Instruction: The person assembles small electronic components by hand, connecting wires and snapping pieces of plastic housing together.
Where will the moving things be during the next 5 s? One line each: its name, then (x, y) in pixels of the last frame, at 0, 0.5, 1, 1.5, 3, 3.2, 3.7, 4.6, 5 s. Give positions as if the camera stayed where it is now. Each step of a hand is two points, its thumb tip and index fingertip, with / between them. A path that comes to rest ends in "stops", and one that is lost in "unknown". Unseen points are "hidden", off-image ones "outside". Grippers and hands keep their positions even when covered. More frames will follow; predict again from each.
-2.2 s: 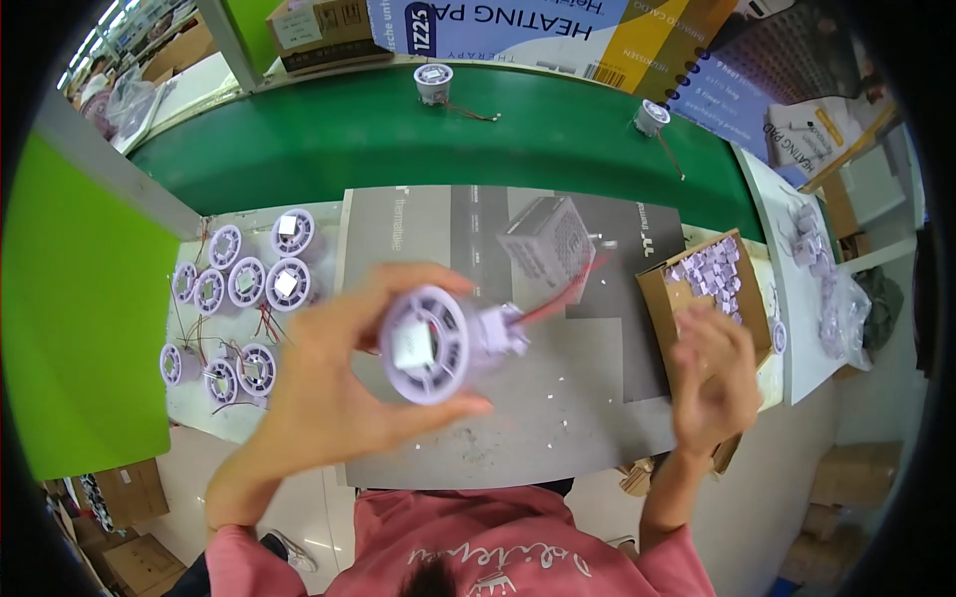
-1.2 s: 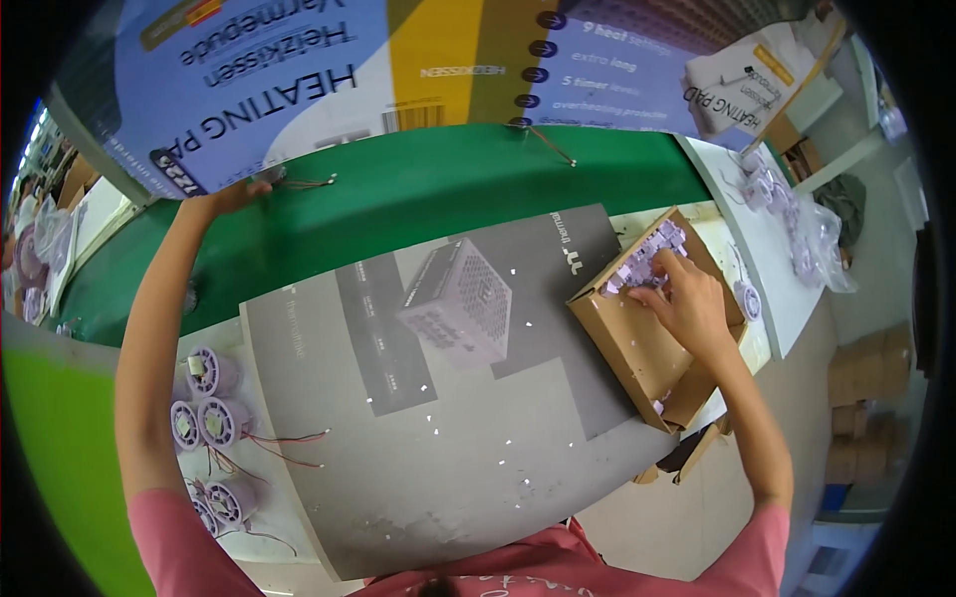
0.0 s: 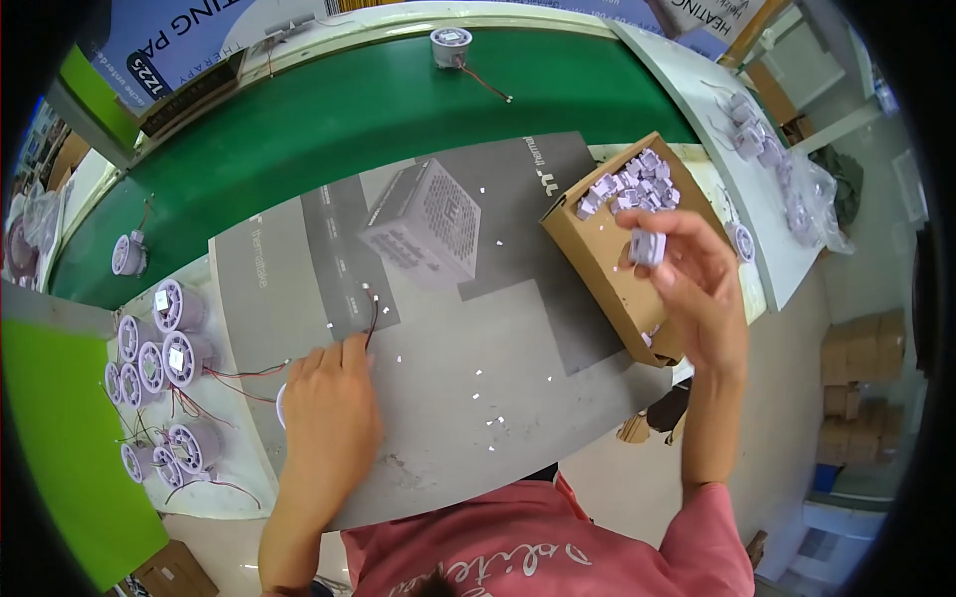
round lilac fan head with wires: (294, 404) (309, 408) (309, 408) (309, 408) (309, 408) (309, 408) (318, 419) (339, 440) (346, 442)
small square lilac plastic connector: (647, 248) (545, 336) (501, 350) (486, 360) (470, 391) (456, 392) (437, 398) (416, 416) (430, 419)
left hand: (361, 369)/(361, 356) (402, 360)/(429, 328) (439, 384)/(440, 382) (446, 390)/(450, 398) (445, 410)/(427, 402) (434, 411)/(411, 397) (387, 418)/(384, 413) (386, 481)/(345, 395) (392, 485)/(346, 389)
right hand: (653, 270)/(641, 217) (563, 344)/(526, 298) (494, 367)/(477, 329) (483, 371)/(464, 333) (463, 409)/(444, 371) (460, 409)/(447, 371) (453, 406)/(426, 384) (401, 436)/(384, 415) (415, 432)/(392, 423)

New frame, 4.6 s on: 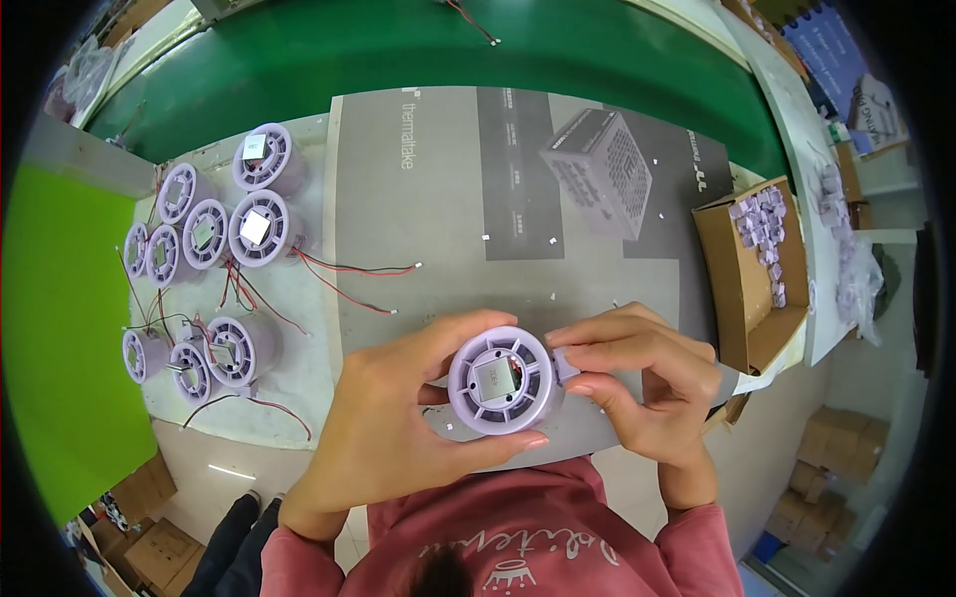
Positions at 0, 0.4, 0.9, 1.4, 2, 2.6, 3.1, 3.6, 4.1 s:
round lilac fan head with wires: (503, 381) (517, 384) (559, 377) (236, 39) (239, 48) stops
round lilac fan head with wires: outside outside outside outside outside hidden hidden hidden (465, 384)
small square lilac plastic connector: (566, 364) (582, 370) (611, 350) (285, 8) (264, 32) (244, 58) stops
small square lilac plastic connector: hidden hidden hidden hidden (742, 246) (759, 299) (699, 351) (618, 334) (606, 335)
left hand: (534, 434)/(507, 326) (553, 440)/(524, 319) (595, 436)/(560, 303) (246, 88)/(234, 30) (321, 15)/outside (458, 401)/(443, 357) (490, 386)/(499, 370) (552, 359)/(562, 355) (549, 365)/(556, 358)
right hand: (562, 384)/(567, 358) (582, 382)/(582, 368) (605, 368)/(619, 352) (751, 272)/(750, 245) (736, 258)/(749, 242) (751, 317)/(764, 281) (685, 382)/(708, 308) (628, 333)/(604, 300) (590, 351)/(610, 306)

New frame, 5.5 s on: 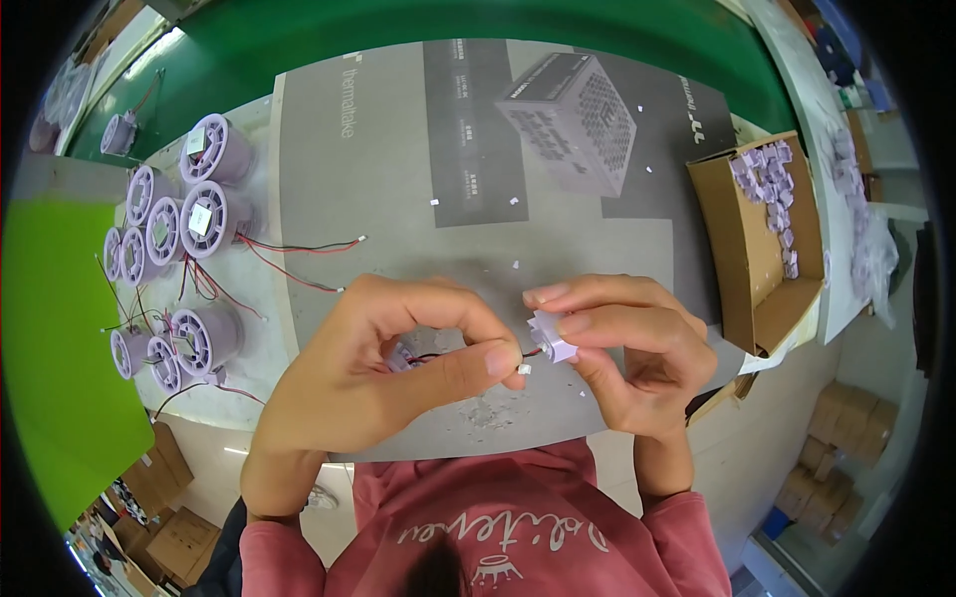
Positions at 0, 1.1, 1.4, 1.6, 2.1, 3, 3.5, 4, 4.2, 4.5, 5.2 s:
round lilac fan head with wires: (394, 357) (394, 357) (394, 357) (394, 357) (388, 374) (379, 402) (385, 413) (397, 436) (410, 444) (409, 437) (427, 450)
small square lilac plastic connector: (553, 336) (547, 343) (548, 348) (544, 342) (538, 336) (445, 380) (478, 383) (510, 404) (530, 412) (521, 405) (514, 425)
left hand: (509, 359)/(509, 369) (502, 341)/(505, 355) (509, 352)/(507, 362) (504, 343)/(491, 359) (503, 370)/(475, 347) (419, 443)/(406, 340) (450, 480)/(429, 353) (451, 490)/(452, 362) (465, 498)/(460, 365) (470, 492)/(461, 357) (476, 479)/(464, 367)
right hand: (547, 354)/(563, 328) (540, 345)/(546, 340) (537, 347)/(539, 324) (534, 350)/(533, 309) (538, 357)/(538, 301) (462, 392)/(445, 359) (478, 410)/(468, 381) (493, 434)/(497, 412) (497, 432)/(513, 415) (495, 429)/(517, 409) (500, 413)/(492, 419)

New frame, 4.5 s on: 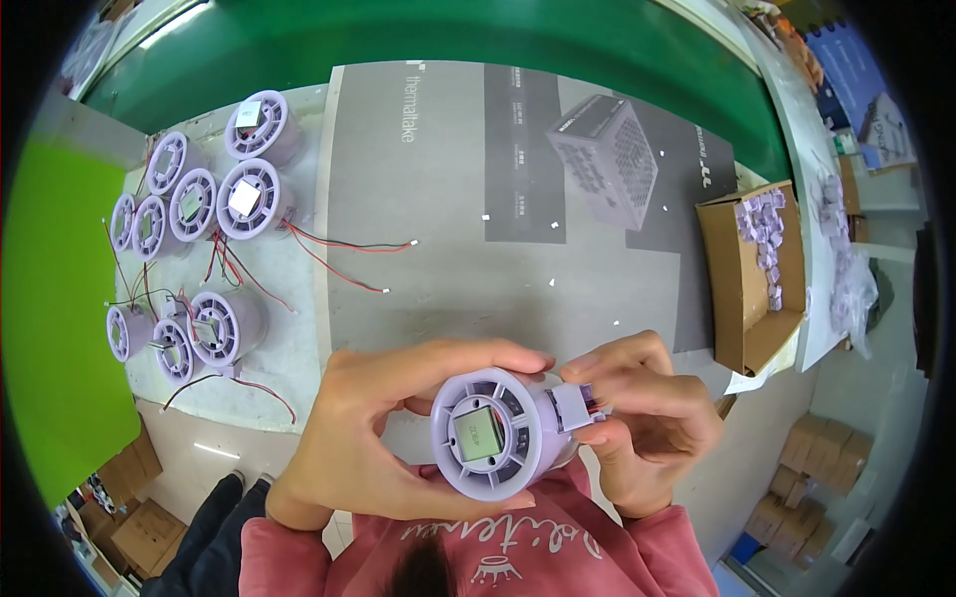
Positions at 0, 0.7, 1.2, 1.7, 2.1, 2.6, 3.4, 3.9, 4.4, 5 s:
round lilac fan head with wires: (493, 433) (501, 445) (256, 111) (251, 21) (245, 8) stops
round lilac fan head with wires: (226, 325) (226, 325) (226, 325) (226, 325) (228, 324) (316, 403) (478, 347) (442, 320) (450, 335) (460, 353)
small square lilac plastic connector: (572, 406) (567, 423) (366, 39) (276, 4) outside stops
small square lilac plastic connector: hidden hidden hidden hidden (746, 242) (765, 305) (714, 340) (682, 357) (590, 332) (600, 291)
small square lilac plastic connector: (230, 370) (230, 370) (230, 370) (230, 370) hidden hidden (483, 293) (499, 315) (517, 339) (515, 337)
left hand: (523, 487)/(533, 360) (524, 476)/(530, 370) (350, 203)/(333, 60) (280, 30)/outside (246, 364)/(199, 309) (310, 441)/(319, 374) (493, 387)/(481, 316) (495, 336)/(509, 272) (526, 340)/(550, 257) (479, 395)/(492, 310)
right hand: (553, 426)/(583, 406) (551, 414)/(562, 415) (780, 280)/(784, 252) (741, 254)/(749, 244) (740, 246)/(751, 239) (755, 312)/(760, 285) (697, 360)/(711, 310) (662, 378)/(679, 333) (558, 336)/(553, 295) (550, 373)/(573, 302)

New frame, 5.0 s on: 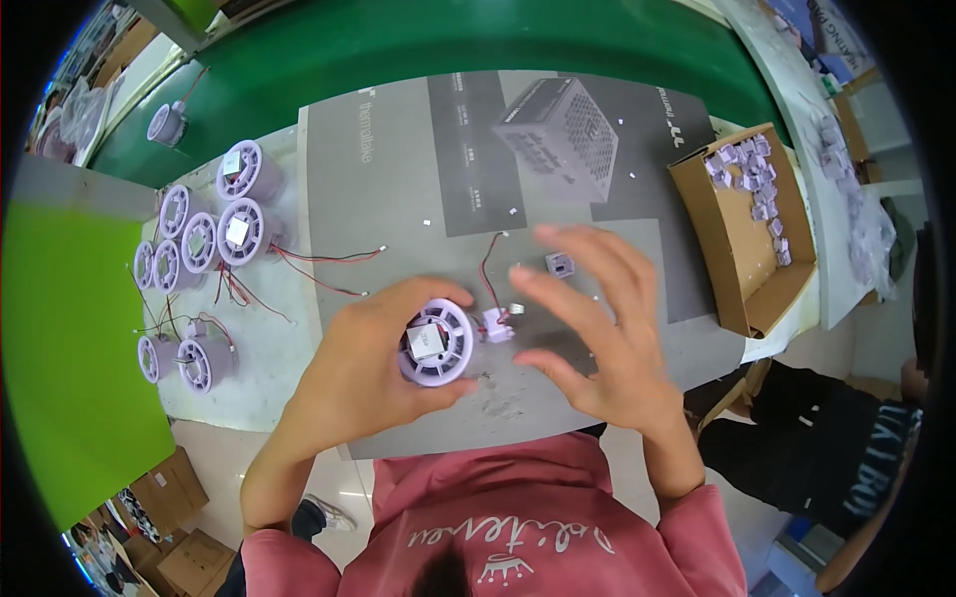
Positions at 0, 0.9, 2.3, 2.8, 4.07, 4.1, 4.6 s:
round lilac fan head with wires: (436, 342) (465, 398) (450, 406) (438, 395) (444, 396) (444, 396) (448, 403)
small square lilac plastic connector: (496, 324) (549, 382) hidden (493, 387) (500, 379) (501, 379) (513, 390)
left hand: (460, 380)/(459, 297) (505, 481)/(489, 362) (497, 431)/(492, 374) (471, 405)/(474, 359) (489, 432)/(463, 340) (490, 430)/(464, 340) (496, 444)/(464, 346)
right hand: (527, 353)/(526, 278) (522, 442)/(534, 373) (470, 438)/(486, 385) (560, 330)/(586, 295) (497, 386)/(497, 354) (498, 385)/(499, 353) (511, 386)/(513, 364)

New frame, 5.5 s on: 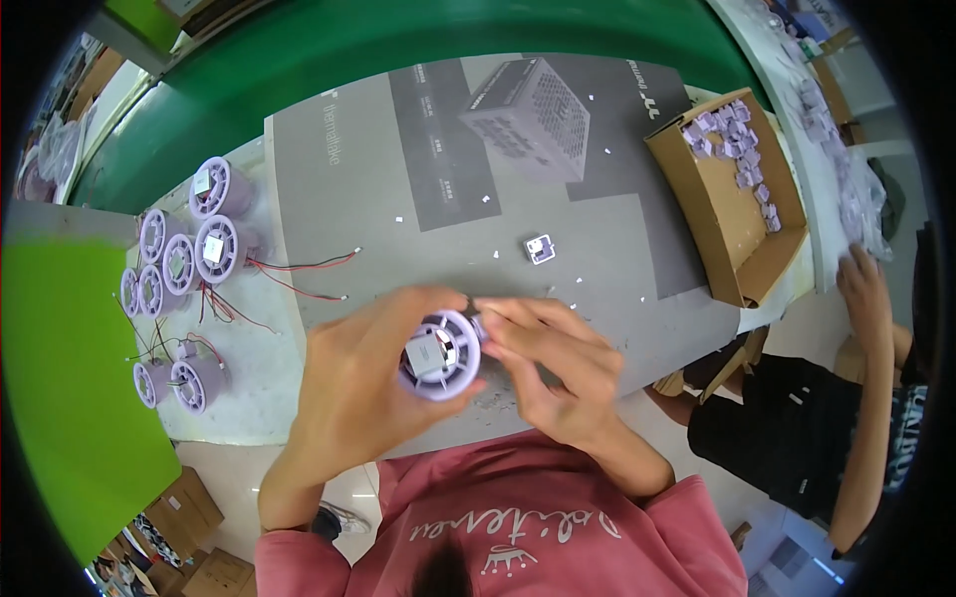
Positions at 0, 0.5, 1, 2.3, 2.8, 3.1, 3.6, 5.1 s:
round lilac fan head with wires: (438, 354) (434, 324) hidden hidden hidden hidden hidden (652, 358)
small square lilac plastic connector: (481, 327) hidden hidden hidden hidden hidden hidden (605, 372)
left hand: (485, 387)/(457, 310) (459, 361)/(434, 250) (482, 336)/(496, 263) (474, 374)/(476, 336) (479, 379)/(479, 320) (463, 364)/(460, 321) (603, 364)/(615, 327) (621, 408)/(603, 331)
right hand: (496, 345)/(494, 325) (493, 323)/(466, 303) (393, 443)/(372, 266) (438, 301)/(436, 296) (399, 322)/(409, 314) (424, 327)/(425, 284) (634, 307)/(612, 280) (693, 228)/(609, 296)

